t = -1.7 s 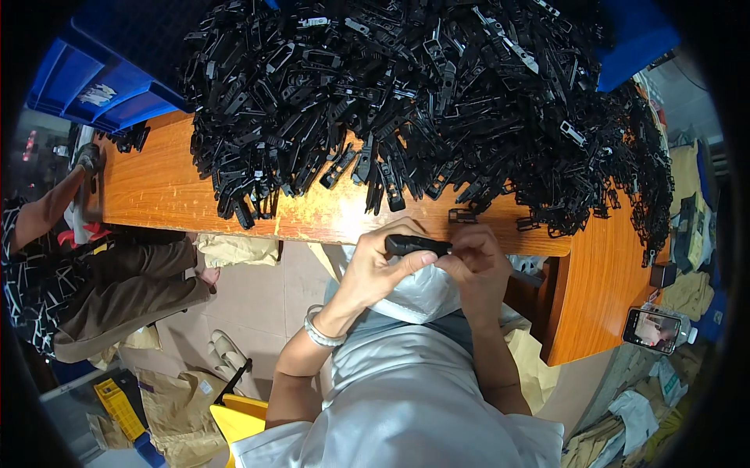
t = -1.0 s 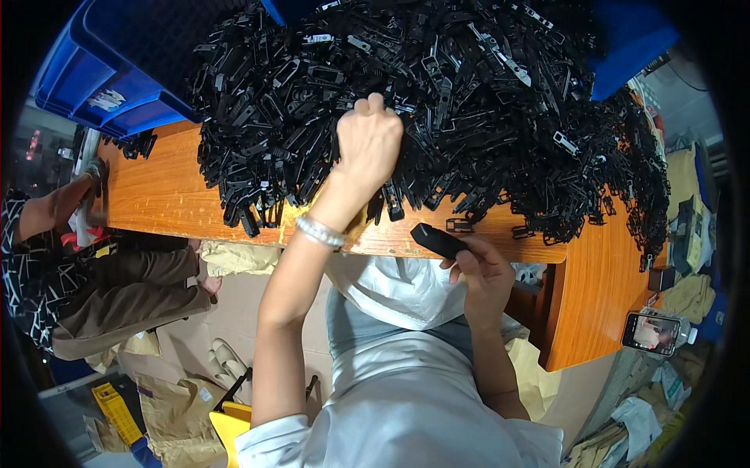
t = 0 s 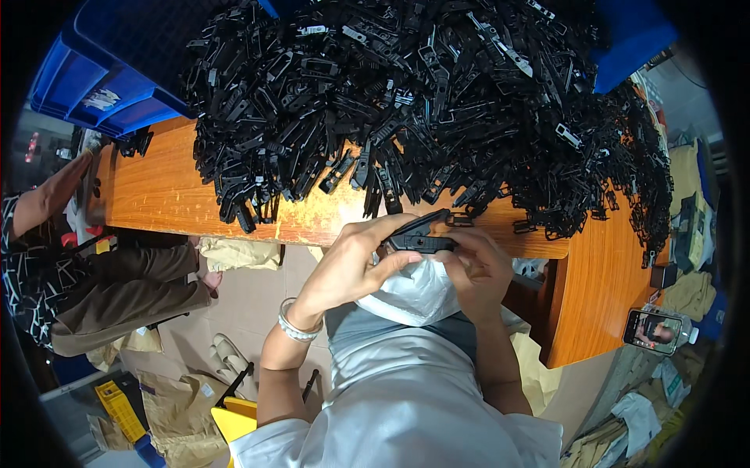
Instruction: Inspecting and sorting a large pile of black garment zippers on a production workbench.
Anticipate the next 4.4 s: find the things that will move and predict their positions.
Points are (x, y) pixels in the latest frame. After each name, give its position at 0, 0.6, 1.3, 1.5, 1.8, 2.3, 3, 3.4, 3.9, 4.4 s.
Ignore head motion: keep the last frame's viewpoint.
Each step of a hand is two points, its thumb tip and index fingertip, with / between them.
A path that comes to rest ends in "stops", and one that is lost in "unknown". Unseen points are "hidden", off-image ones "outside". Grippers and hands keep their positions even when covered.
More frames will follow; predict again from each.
black plastic clip body: (361, 167) (361, 167) (361, 167) (359, 171) (355, 177) (377, 222) (407, 247) (432, 260) (450, 231) (418, 243)
small black loop clasp: (459, 219) (459, 219) (459, 219) (459, 219) (459, 219) (443, 226) (417, 247) hidden hidden hidden
black plastic clip lever: hidden hidden hidden hidden hidden hidden hidden hidden (373, 192) (416, 229)
left hand: (415, 254)/(415, 218) (406, 255)/(410, 244) (299, 186)/(299, 181) (349, 190)/(352, 181) (362, 190)/(349, 194) (378, 235)/(369, 208) (413, 262)/(408, 233) (428, 271)/(428, 242) (381, 212)/(371, 213) (393, 233)/(403, 244)
right hand: (446, 255)/(448, 232) (449, 259)/(446, 234) (441, 265)/(433, 263) (438, 265)/(432, 263) (460, 246)/(461, 240) (451, 241)/(451, 232) (428, 261)/(425, 249) (429, 272)/(426, 259) (460, 247)/(457, 236) (438, 256)/(435, 246)

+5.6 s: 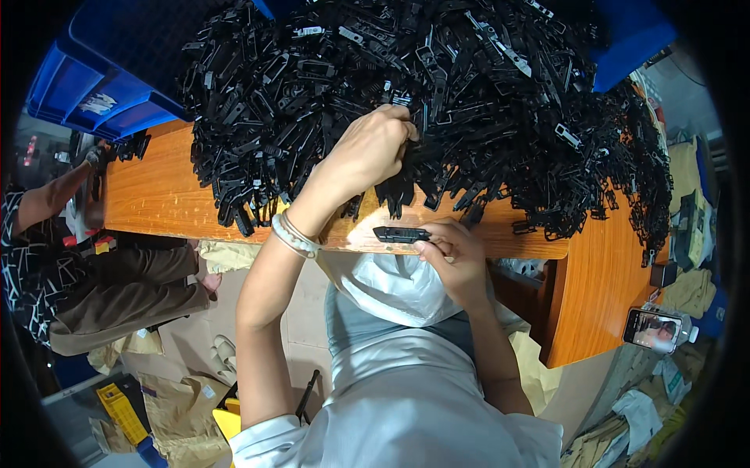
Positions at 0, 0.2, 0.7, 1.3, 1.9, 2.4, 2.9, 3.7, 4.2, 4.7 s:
black plastic clip body: (402, 234) (400, 233) (403, 231) (427, 224) (418, 249) (408, 275) hidden hidden hidden hidden
black plastic clip lever: hidden hidden hidden (420, 202) (419, 238) hidden hidden hidden hidden hidden
black plastic clip body: hidden hidden hidden hidden hidden hidden (353, 188) (431, 242) (435, 248) (432, 249)
small black loop clasp: hidden hidden hidden hidden hidden hidden (480, 210) (456, 238) (444, 250) hidden
left hand: (392, 145)/(408, 132) (388, 149)/(407, 136) (363, 142)/(372, 114) (409, 220)/(416, 203) (414, 268)/(415, 227) (345, 193)/(335, 192) (358, 199)/(345, 204) (432, 257)/(429, 222) (431, 265)/(429, 228) (431, 263)/(432, 230)
right hand: (419, 247)/(420, 232) (418, 244)/(418, 230) (422, 241)/(421, 225) (441, 238)/(445, 217) (442, 257)/(441, 226) (433, 273)/(422, 259) (481, 216)/(495, 198) (464, 247)/(473, 230) (453, 261)/(454, 249) (444, 267)/(443, 252)

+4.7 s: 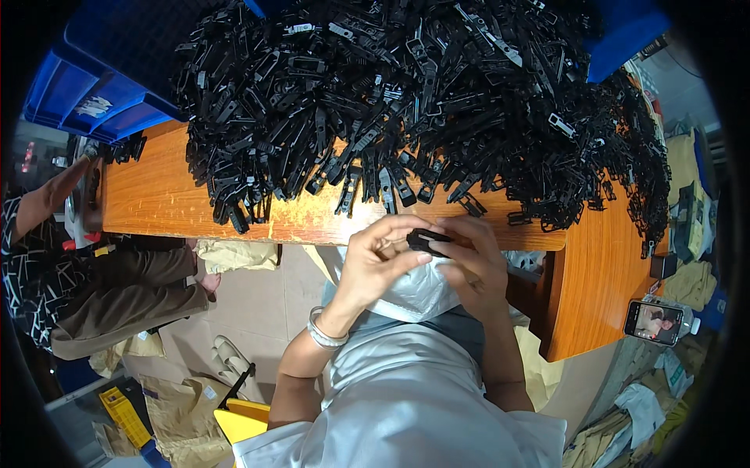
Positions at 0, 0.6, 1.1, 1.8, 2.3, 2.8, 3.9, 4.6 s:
black plastic clip body: (429, 242) (468, 218) (458, 219) (436, 222) (444, 223) (436, 225) (429, 236) (409, 264)
left hand: (428, 256)/(429, 222) (410, 170)/(410, 162) (418, 192)/(426, 190) (437, 221)/(438, 224) (436, 179)/(442, 175) (470, 143)/(450, 143) (424, 256)/(429, 207) (355, 203)/(357, 194)
right hand: (441, 260)/(440, 245) (475, 236)/(475, 224) (471, 231)/(473, 219) (451, 240)/(456, 232) (460, 233)/(459, 219) (450, 237)/(454, 223) (448, 248)/(451, 225) (433, 262)/(426, 249)

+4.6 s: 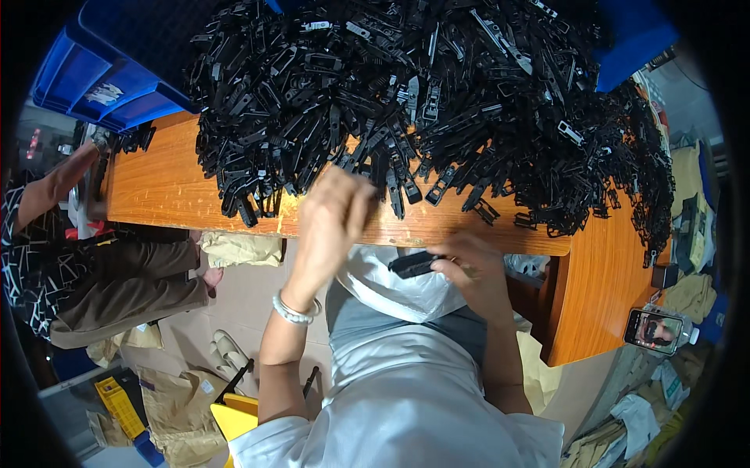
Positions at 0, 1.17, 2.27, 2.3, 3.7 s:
black plastic clip body: hidden (374, 179) (472, 252) (474, 249) (463, 232)
left hand: (365, 201)/(366, 192) (370, 191)/(359, 172) (459, 256)/(469, 233) (463, 252)/(473, 229) (452, 241)/(458, 235)
right hand: (439, 262)/(433, 249) (487, 226)/(491, 218) (472, 257)/(471, 248) (480, 254)/(479, 246) (482, 242)/(480, 235)

